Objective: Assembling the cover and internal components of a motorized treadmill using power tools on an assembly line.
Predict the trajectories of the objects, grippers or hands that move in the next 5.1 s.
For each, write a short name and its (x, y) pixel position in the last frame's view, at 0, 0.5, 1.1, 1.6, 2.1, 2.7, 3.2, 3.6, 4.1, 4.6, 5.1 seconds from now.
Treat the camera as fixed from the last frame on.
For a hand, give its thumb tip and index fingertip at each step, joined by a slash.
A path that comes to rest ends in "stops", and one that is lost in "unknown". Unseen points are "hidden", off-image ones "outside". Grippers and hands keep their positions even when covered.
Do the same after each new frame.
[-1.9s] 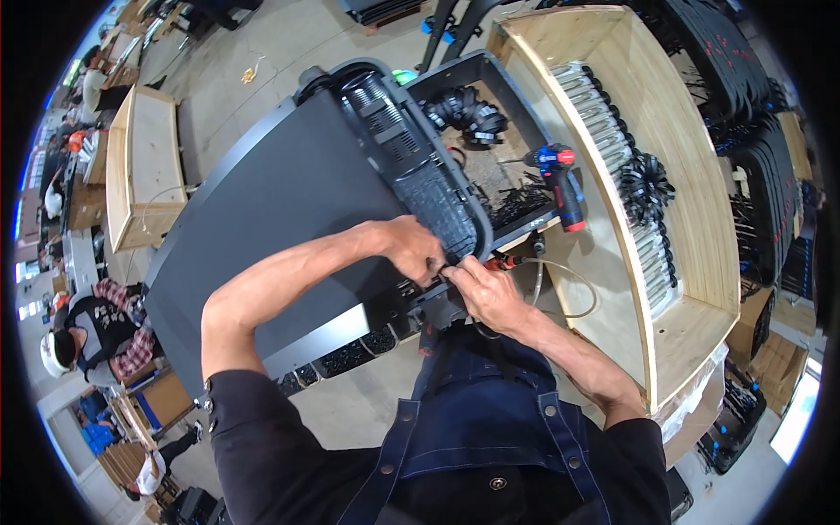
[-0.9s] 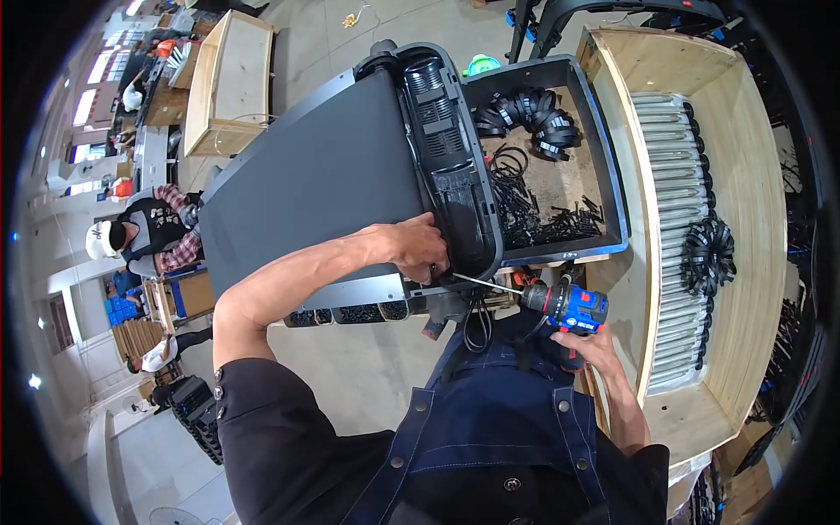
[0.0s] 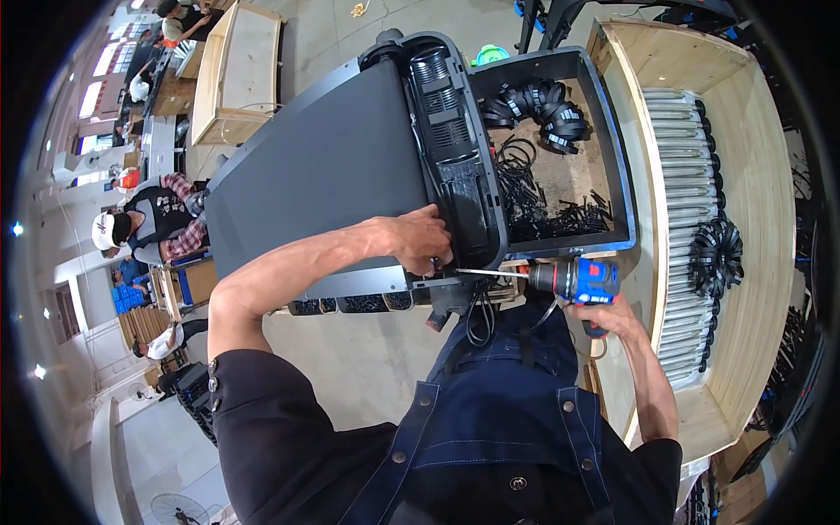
black treadmill deck: (341, 181) (341, 181) (341, 181) (341, 181) (341, 181) (341, 181) (341, 181) (322, 188) (238, 207) (322, 123) (388, 194)
blue cordless drill with long bit: (584, 285) (579, 271) (570, 252) (576, 247) (652, 228) (639, 197) (646, 205) stops
left hand: (425, 272)/(430, 266) (419, 273)/(434, 260) (424, 243)/(428, 208) (364, 241)/(346, 223) (357, 244)/(341, 227) (362, 238)/(345, 222) (337, 288)/(324, 263) (290, 295)/(273, 278) (157, 321)/(139, 319) (133, 162)/(135, 157) (247, 126)/(259, 124)
right hand: (569, 309)/(570, 288) (572, 301)/(573, 279) (570, 287)/(568, 277) (576, 275)/(572, 240) (639, 247)/(650, 227) (627, 219)/(642, 205) (400, 318)/(406, 306) (339, 274)/(339, 270) (225, 352)/(224, 330) (365, 154)/(350, 149) (436, 268)/(421, 259)

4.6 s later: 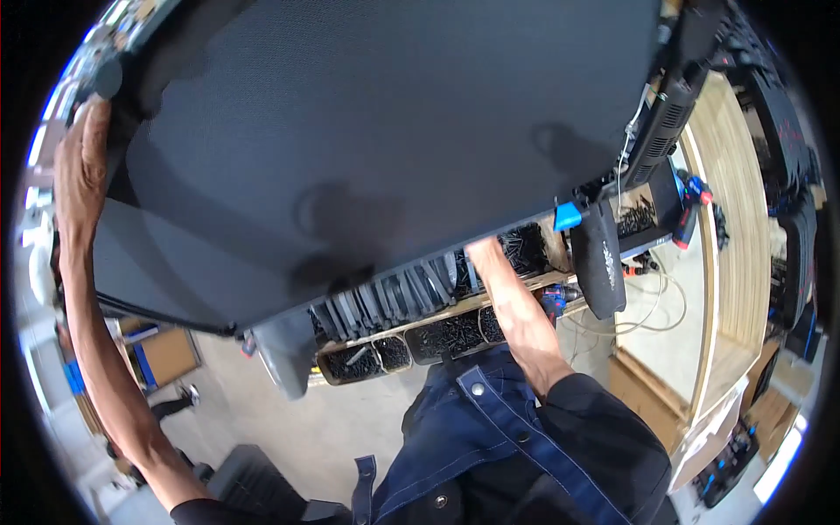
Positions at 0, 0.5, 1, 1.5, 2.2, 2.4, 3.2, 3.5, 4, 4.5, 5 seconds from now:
black treadmill deck: (381, 131) (458, 219) (439, 216) (416, 217) (430, 206) (414, 205) stops
blue cordless drill with short bit: (558, 301) (558, 301) (558, 301) (558, 301) (558, 301) (558, 301) (550, 296) (545, 308) (571, 326) (574, 339) (566, 327)
black L-shaped bracket: hidden hidden hidden hidden hidden (500, 362) (457, 247) stops
black L-shaped bracket: hidden hidden hidden hidden hidden (503, 356) (458, 213) stops
left hand: (112, 112)/(108, 119) (277, 122)/(283, 127) (312, 334)/(293, 318) (317, 344)/(305, 332) (319, 334)/(307, 323) (314, 332)/(302, 320) (344, 356)/(334, 349) (496, 334)/(489, 323) (492, 328)/(486, 322) (492, 322)/(485, 318) (486, 326)/(483, 323)
right hand: (456, 168)/(430, 162) (539, 286)/(522, 280) (548, 319)/(534, 316) (554, 279)/(543, 278) (534, 265)/(529, 265) (500, 339)/(493, 338) (531, 313)/(551, 291) (547, 327)/(567, 295) (576, 355)/(575, 340) (577, 362)/(572, 344) (572, 352)/(570, 337)

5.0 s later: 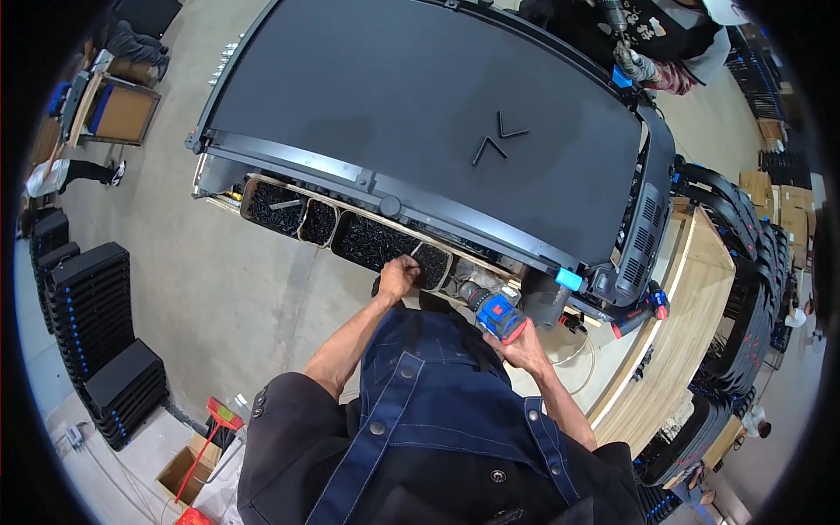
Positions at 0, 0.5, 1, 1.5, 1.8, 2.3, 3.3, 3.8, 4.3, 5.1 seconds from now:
blue cordless drill with short bit: (495, 314) (502, 321) (498, 313) (506, 318) (527, 304) (567, 311) (582, 321) (581, 285) (580, 276) (579, 264)
black L-shaped bracket: (487, 146) (487, 146) (487, 146) (487, 146) (487, 146) (502, 146) (551, 243) (550, 244) hidden hidden
small black screw: hidden hidden (448, 276) (449, 271) (475, 245) (540, 239) (552, 255) hidden hidden hidden
left hand: (416, 270)/(415, 266) (422, 273)/(426, 262) (430, 266)/(438, 273) (440, 257)/(448, 270) (471, 229)/(473, 243) (502, 152)/(498, 140) (542, 237)/(544, 233) (540, 234)/(540, 231) (541, 238)/(543, 235) (432, 276)/(432, 264)
right hand: (485, 339)/(491, 325) (489, 346)/(496, 327) (486, 339)/(490, 321) (496, 346)/(500, 321) (506, 333)/(510, 308) (547, 329)/(555, 310) (566, 343)/(572, 325) (583, 315)/(589, 303) (589, 300)/(593, 287) (594, 290)/(598, 267)

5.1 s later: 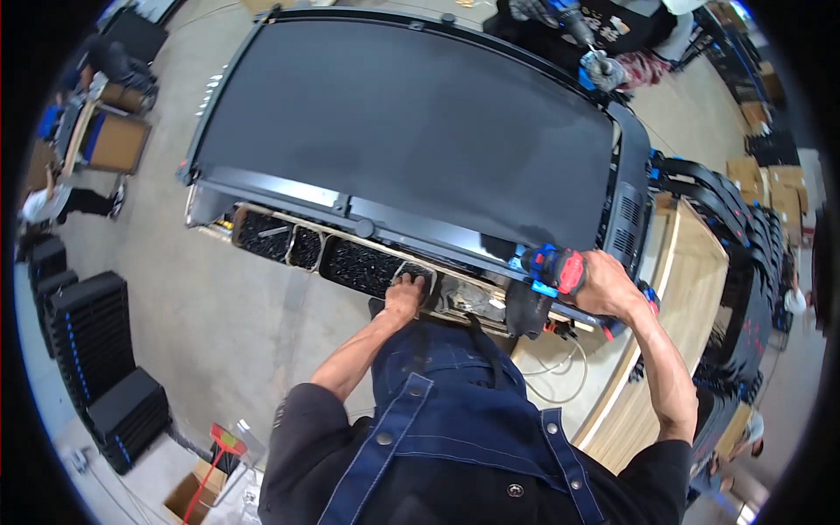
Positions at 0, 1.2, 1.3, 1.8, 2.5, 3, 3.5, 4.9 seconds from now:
black treadmill deck: (427, 138) (427, 138) (427, 138) (427, 138) (427, 138) (427, 138) (427, 138) (384, 126)
blue cordless drill with short bit: (554, 269) (534, 332) (534, 331) (547, 337) (567, 294) (563, 291) (548, 341) hidden
small black screw: hidden (462, 307) (464, 306) (490, 295) hidden hidden hidden hidden
left hand: (418, 294)/(418, 283) (448, 304)/(459, 298) (449, 303)/(460, 298) (480, 290)/(488, 291) (522, 283)/(531, 295) (505, 294)/(515, 306) (370, 246)/(356, 227) (299, 244)/(285, 205)
right hand: (570, 293)/(573, 271) (518, 363)/(519, 339) (517, 364)/(519, 335) (524, 363)/(529, 340) (566, 318)/(567, 301) (572, 312)/(570, 288) (531, 365)/(535, 331) (448, 212)/(466, 194)

